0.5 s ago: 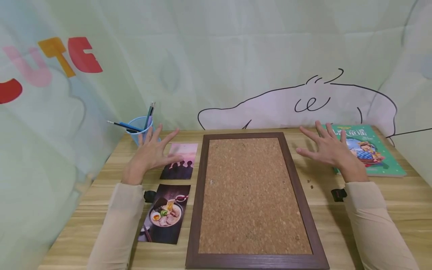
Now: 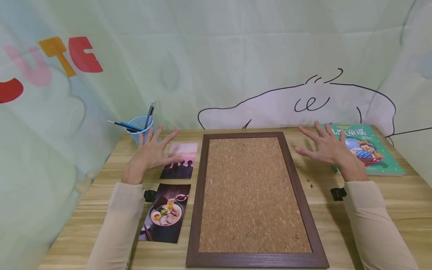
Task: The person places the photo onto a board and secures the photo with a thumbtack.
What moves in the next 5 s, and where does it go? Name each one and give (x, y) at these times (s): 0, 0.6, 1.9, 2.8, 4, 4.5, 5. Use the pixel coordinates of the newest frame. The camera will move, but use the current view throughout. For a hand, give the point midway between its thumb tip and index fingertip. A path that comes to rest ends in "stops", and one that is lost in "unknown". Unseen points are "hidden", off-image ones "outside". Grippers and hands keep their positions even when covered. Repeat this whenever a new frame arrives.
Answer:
small metal thumbtack: (308, 179) (308, 179) (308, 179) (308, 180) (306, 177) (305, 174) (303, 170)
left hand: (173, 143) (173, 145) (179, 151) (179, 153) (175, 157) (175, 156) (177, 148)
right hand: (289, 137) (289, 138) (291, 165) (300, 180) (298, 178) (297, 176) (296, 172)

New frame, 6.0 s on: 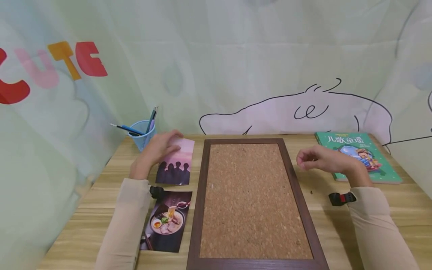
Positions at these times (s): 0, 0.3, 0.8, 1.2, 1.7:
pink sunset silhouette photo: (175, 162) (177, 157) (178, 145) (191, 142) (205, 141)
small metal thumbtack: (299, 165) (294, 153) (283, 138) (274, 134) (265, 128)
left hand: (174, 141) (176, 137) (174, 125) (183, 123) (194, 122)
right hand: (290, 165) (284, 153) (274, 140) (266, 136) (258, 131)

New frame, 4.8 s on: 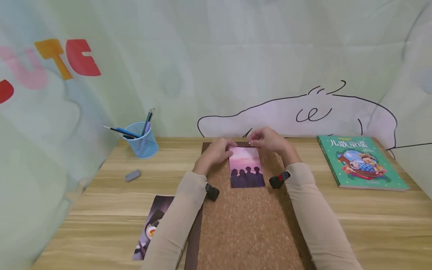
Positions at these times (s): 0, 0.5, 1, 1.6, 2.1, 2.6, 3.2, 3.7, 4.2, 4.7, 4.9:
small metal thumbtack: (249, 143) (243, 148) (242, 150) stops
left hand: (226, 148) (226, 150) (226, 150) (226, 150) (226, 150) (226, 152) (225, 156) (219, 158) (213, 163) (207, 171) (204, 174)
right hand: (241, 143) (237, 149) (235, 151) (236, 151) (236, 151) (236, 153) (240, 158) (248, 165) (256, 171) (263, 177) (265, 178)

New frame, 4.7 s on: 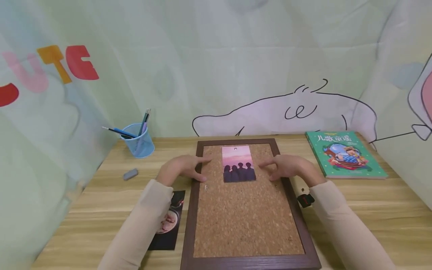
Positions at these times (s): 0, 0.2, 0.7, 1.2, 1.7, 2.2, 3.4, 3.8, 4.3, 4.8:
ramen bowl photo: (169, 222) (169, 222) (169, 222) (169, 222) (169, 222) (169, 222) (160, 220) (161, 221) stops
left hand: (202, 167) (200, 170) (197, 174) (193, 180) (188, 187) (179, 188) (154, 198) stops
right hand: (255, 171) (256, 172) (259, 176) (264, 179) (272, 181) (281, 183) (291, 191) stops

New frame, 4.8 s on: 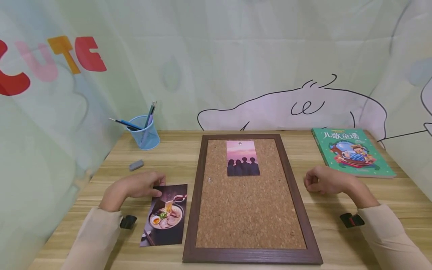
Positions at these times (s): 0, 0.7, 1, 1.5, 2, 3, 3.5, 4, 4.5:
ramen bowl photo: (165, 214) (163, 215) (162, 216) (171, 208) (184, 202) (213, 196) (219, 194) (227, 195) (232, 196)
small metal thumbtack: (306, 187) (304, 179) (303, 175) (297, 171) (291, 167) (273, 162) (266, 160) (257, 162) (253, 164)
left hand: (157, 192) (156, 186) (157, 185) (164, 177) (174, 172) (198, 166) (203, 166) (208, 167) (214, 167)
right hand: (297, 188) (295, 180) (294, 177) (288, 173) (282, 169) (265, 163) (257, 161) (248, 163) (245, 165)

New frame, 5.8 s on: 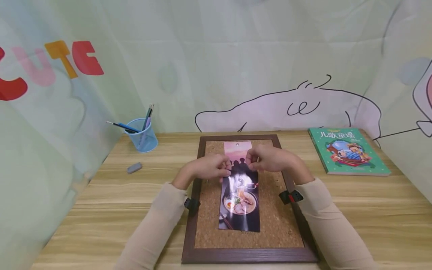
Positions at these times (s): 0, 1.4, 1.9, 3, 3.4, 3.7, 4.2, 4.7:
small metal thumbtack: (248, 165) (242, 180) (241, 182) (240, 184) (238, 183) (238, 182) hidden hidden
right hand: (241, 166) (236, 181) (235, 183) (233, 186) (232, 183) stops

